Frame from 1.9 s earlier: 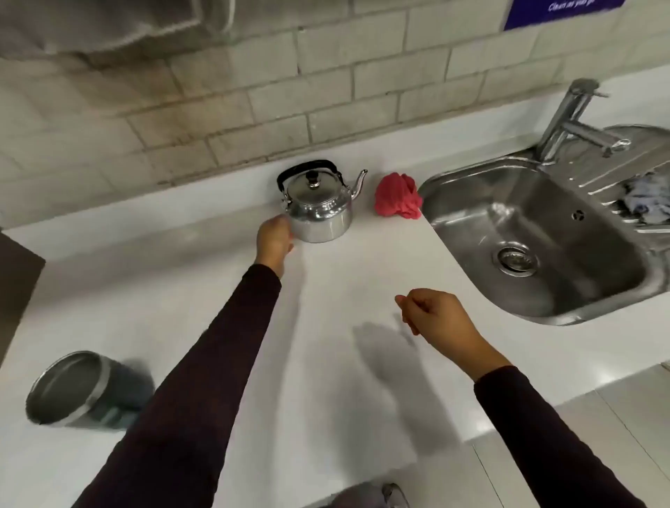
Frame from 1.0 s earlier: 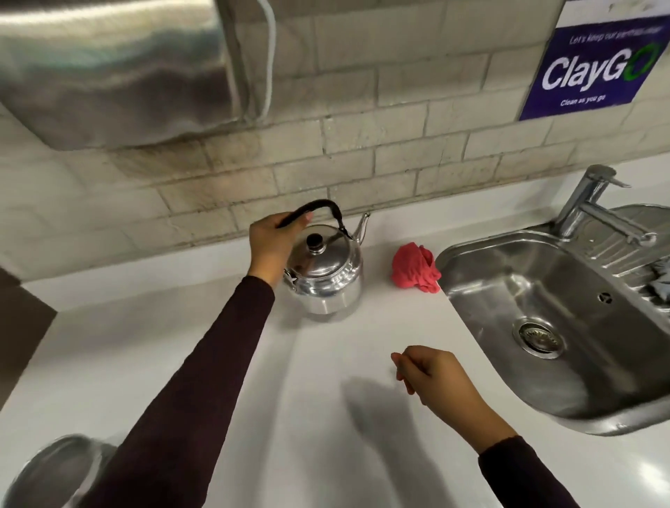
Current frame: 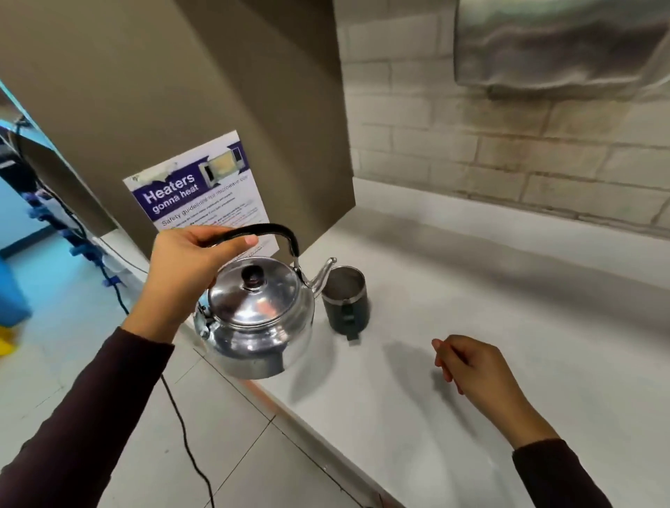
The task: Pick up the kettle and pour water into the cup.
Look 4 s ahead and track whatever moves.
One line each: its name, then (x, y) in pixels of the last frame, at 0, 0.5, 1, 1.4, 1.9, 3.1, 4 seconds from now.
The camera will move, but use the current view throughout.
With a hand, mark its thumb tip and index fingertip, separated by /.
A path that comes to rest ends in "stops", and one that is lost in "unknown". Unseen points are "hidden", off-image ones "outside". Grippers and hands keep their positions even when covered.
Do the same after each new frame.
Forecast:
silver kettle with black handle: (254, 317) (230, 300) (221, 290) (215, 288) (210, 282) (205, 279) (257, 299)
left hand: (256, 236)/(248, 229) (275, 237)/(275, 225) (275, 235)/(278, 227) (272, 233)/(275, 228) (273, 225)/(275, 220) (273, 218)/(276, 213) (230, 227)/(210, 244)
right hand: (435, 342)/(442, 371) (412, 328)/(416, 354) (410, 327)/(413, 353) (408, 327)/(411, 351) (406, 327)/(409, 352) (401, 330)/(407, 356) (415, 333)/(419, 360)

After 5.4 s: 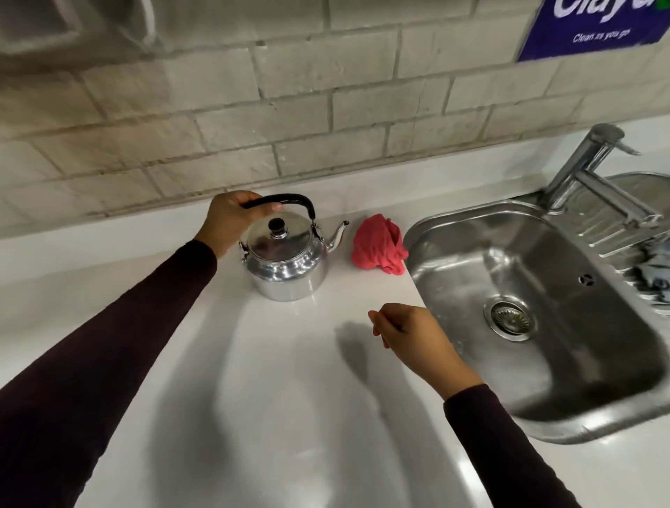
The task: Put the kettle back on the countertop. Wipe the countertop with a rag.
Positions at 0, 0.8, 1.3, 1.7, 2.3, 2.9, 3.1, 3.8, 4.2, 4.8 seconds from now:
red rag: (379, 244) (372, 243) (371, 245) (303, 349) (156, 397) (78, 421) (13, 488) outside outside (128, 507)
left hand: (282, 205)/(274, 207) (242, 219)/(255, 211) (265, 341)/(284, 332) (150, 433)/(174, 417) outside outside outside outside outside outside
right hand: (373, 312)/(380, 338) (367, 236)/(372, 234) (361, 258)/(369, 242) (274, 390)/(277, 348) (105, 447)/(100, 420) (39, 437)/outside outside outside outside outside

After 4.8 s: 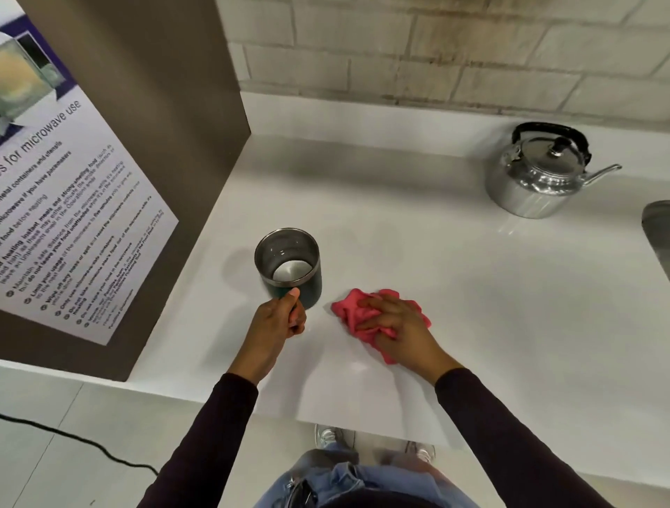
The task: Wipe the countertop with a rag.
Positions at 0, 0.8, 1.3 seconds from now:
red rag: (379, 320) (458, 326) (589, 281)
left hand: (296, 289)/(287, 320) (351, 280)/(362, 316) (540, 258)/(548, 288)
right hand: (369, 337)/(358, 328) (449, 340)/(436, 340) (581, 296)/(564, 278)

